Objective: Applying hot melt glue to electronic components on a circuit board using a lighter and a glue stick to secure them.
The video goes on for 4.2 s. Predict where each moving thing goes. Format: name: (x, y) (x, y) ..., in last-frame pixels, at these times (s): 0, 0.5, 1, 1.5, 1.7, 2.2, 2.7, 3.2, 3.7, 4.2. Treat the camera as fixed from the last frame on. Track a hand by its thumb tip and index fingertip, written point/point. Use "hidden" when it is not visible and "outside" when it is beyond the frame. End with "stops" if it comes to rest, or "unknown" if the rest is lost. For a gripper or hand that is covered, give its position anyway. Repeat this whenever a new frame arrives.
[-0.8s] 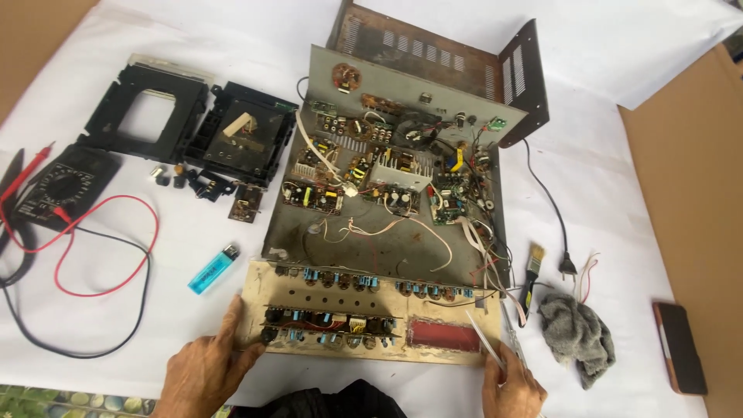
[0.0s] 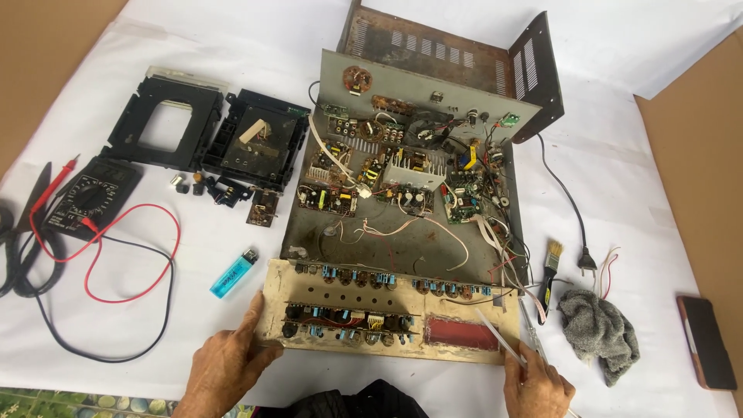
translucent glue stick: (520, 360) (543, 365) (644, 369) (610, 359) (598, 350) (577, 339) (518, 291) (521, 292) (564, 308) (549, 314)
blue lighter: (233, 273) (233, 273) (233, 273) (233, 273) (233, 273) (233, 273) (243, 271) (250, 269) (220, 271) (206, 276)
left hand: (279, 349)/(259, 292) (282, 349)/(258, 293) (263, 339)/(240, 291) (259, 320)/(238, 296) (215, 313)/(208, 339) (242, 299)/(231, 271) (239, 287)/(232, 270) (248, 277)/(245, 255) (226, 273)/(221, 262) (231, 286)/(219, 263)
right hand: (511, 355)/(521, 346) (530, 355)/(533, 342) (629, 362)/(590, 328) (588, 339)/(582, 306) (582, 333)/(581, 308) (564, 323)/(559, 305) (522, 288)/(512, 285) (528, 291)/(514, 287) (575, 303)/(540, 295) (544, 307)/(533, 293)

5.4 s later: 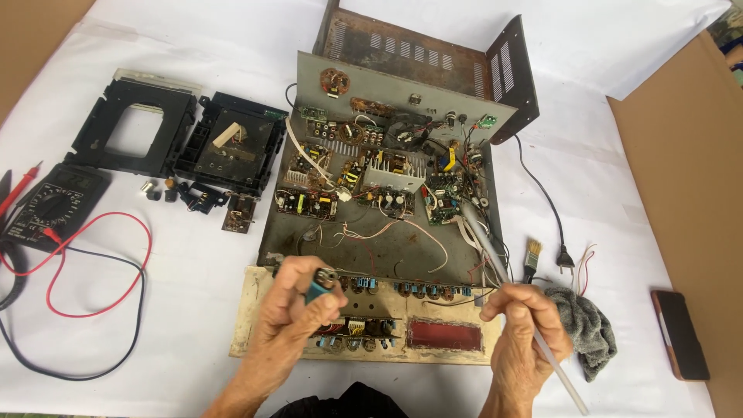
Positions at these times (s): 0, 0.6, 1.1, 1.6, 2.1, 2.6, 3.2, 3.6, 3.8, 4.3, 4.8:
translucent glue stick: (522, 311) (500, 298) (473, 272) (460, 280) (460, 285) (451, 289) (460, 293) (474, 301) (476, 303) (461, 310) (458, 300)
blue lighter: (319, 287) (342, 287) (337, 284) (329, 280) (336, 282) (336, 279) (339, 290) (348, 306) (343, 306) (332, 311) (329, 289)
left hand: (330, 299)/(331, 283) (354, 291)/(370, 276) (356, 289)/(368, 278) (361, 283)/(365, 268) (371, 285)/(332, 323) (369, 289)/(342, 323) (373, 299)/(371, 278) (373, 305)/(375, 298) (361, 311)/(367, 293) (346, 287)/(354, 290) (360, 294)/(359, 284)
right hand: (516, 308)/(510, 289) (490, 299)/(478, 277) (490, 275)/(473, 266) (464, 283)/(460, 279) (463, 289)/(459, 285) (454, 289)/(448, 287) (459, 295)/(455, 292) (471, 301)/(463, 300) (470, 305)/(462, 297) (452, 311)/(447, 304) (460, 302)/(452, 297)

